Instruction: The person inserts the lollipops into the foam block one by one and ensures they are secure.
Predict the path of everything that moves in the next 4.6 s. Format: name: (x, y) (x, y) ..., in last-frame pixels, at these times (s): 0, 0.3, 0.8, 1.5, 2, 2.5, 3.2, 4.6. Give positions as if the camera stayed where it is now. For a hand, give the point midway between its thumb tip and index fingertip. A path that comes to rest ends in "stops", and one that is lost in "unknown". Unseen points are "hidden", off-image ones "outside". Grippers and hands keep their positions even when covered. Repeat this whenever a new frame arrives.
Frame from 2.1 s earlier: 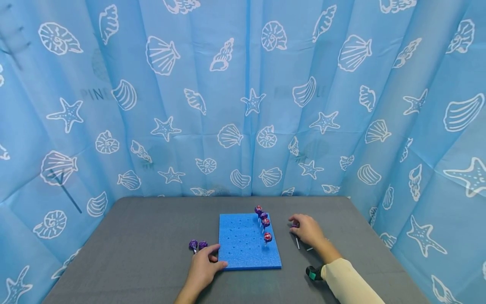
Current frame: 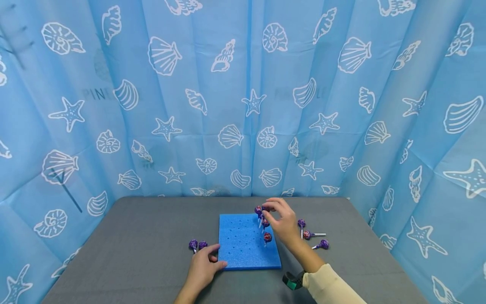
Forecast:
purple and red wrapped lollipop: (267, 208) (263, 216) (259, 226) (259, 232) stops
right hand: (268, 209) (264, 218) (260, 228) (259, 234) (259, 233) (262, 229) (286, 231) (326, 237)

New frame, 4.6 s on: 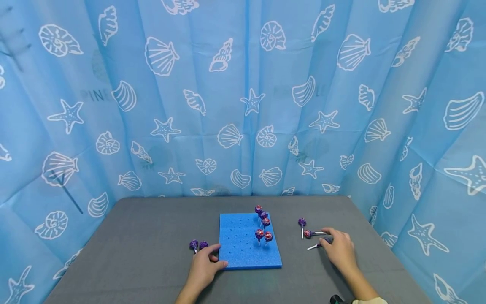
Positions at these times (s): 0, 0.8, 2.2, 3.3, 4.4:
purple and red wrapped lollipop: (325, 241) (326, 240) (298, 208) (273, 203) (252, 217)
right hand: (326, 236) (327, 238) (299, 207) (272, 203) (254, 219)

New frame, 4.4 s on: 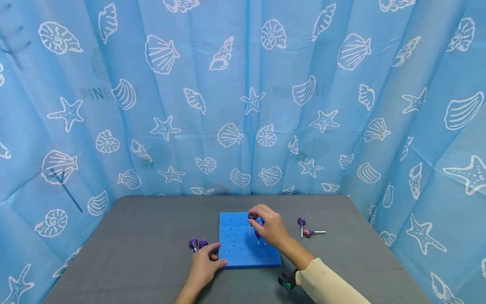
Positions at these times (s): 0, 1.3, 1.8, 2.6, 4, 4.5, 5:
purple and red wrapped lollipop: (252, 216) (249, 230) (249, 233) stops
right hand: (253, 218) (249, 232) (249, 234) (257, 228) (295, 233) (304, 233) (308, 233)

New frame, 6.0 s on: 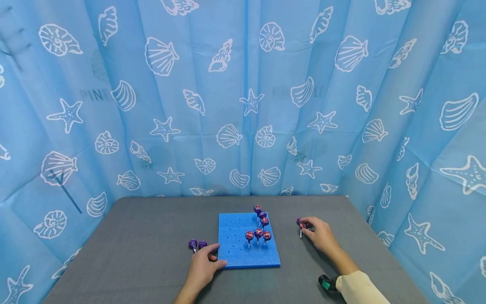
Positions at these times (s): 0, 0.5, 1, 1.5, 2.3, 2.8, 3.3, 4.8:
purple and red wrapped lollipop: (303, 225) (296, 217) (287, 210) (279, 203) (270, 200) (259, 204) (250, 210) (241, 231)
right hand: (306, 225) (299, 216) (290, 210) (281, 204) (272, 200) (262, 204) (253, 210) (243, 232)

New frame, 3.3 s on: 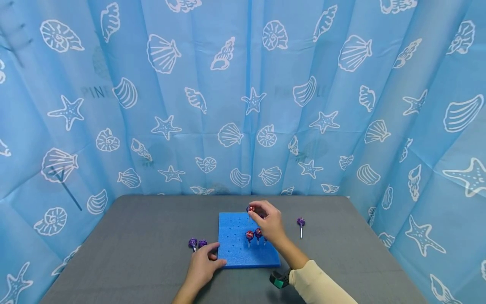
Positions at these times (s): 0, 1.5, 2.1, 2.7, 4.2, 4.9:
purple and red wrapped lollipop: (251, 209) (241, 231) (241, 232) (241, 235) stops
right hand: (254, 209) (243, 231) (244, 233) (243, 236) (277, 227) (296, 227)

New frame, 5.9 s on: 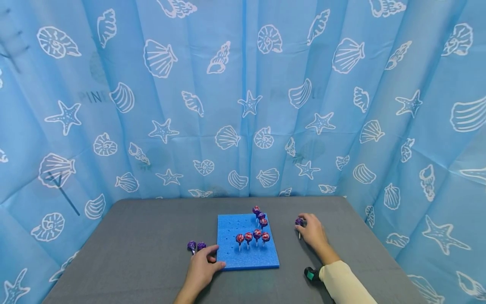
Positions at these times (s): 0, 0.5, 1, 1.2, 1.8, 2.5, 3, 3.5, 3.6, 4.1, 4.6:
purple wrapped lollipop: (300, 222) (299, 221) (298, 220) (298, 219) (295, 220) (287, 210) (279, 203) (269, 201) (266, 201) (252, 206) (242, 215)
right hand: (302, 221) (301, 222) (300, 221) (299, 221) (298, 220) (289, 210) (282, 204) (271, 202) (268, 202) (256, 207) (244, 215)

